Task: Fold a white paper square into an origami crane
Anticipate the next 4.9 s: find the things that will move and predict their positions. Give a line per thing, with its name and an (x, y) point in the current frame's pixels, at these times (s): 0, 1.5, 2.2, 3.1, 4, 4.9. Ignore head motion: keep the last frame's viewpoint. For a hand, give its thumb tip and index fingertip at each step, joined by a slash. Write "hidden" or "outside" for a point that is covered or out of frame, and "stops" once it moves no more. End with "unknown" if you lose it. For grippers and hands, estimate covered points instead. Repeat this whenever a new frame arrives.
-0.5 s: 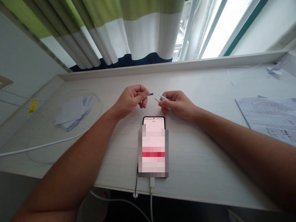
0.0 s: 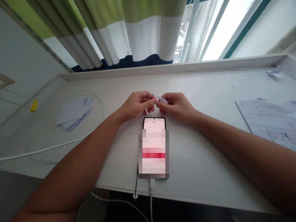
left hand: (160, 100)/(156, 103) (160, 97)/(159, 98) (159, 91)/(160, 97) (158, 97)/(160, 94) (160, 100)/(157, 99) (161, 97)/(159, 97)
right hand: (154, 104)/(161, 108) (157, 98)/(160, 105) (156, 96)/(163, 103) (160, 97)/(165, 104) stops

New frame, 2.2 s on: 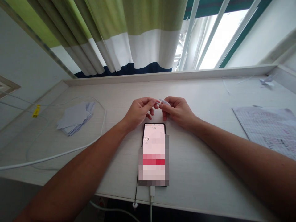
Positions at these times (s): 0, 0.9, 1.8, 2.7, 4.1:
left hand: (159, 98)/(160, 104) (158, 104)/(160, 101) (160, 107)/(157, 106) (161, 104)/(158, 104) (158, 107)/(156, 107)

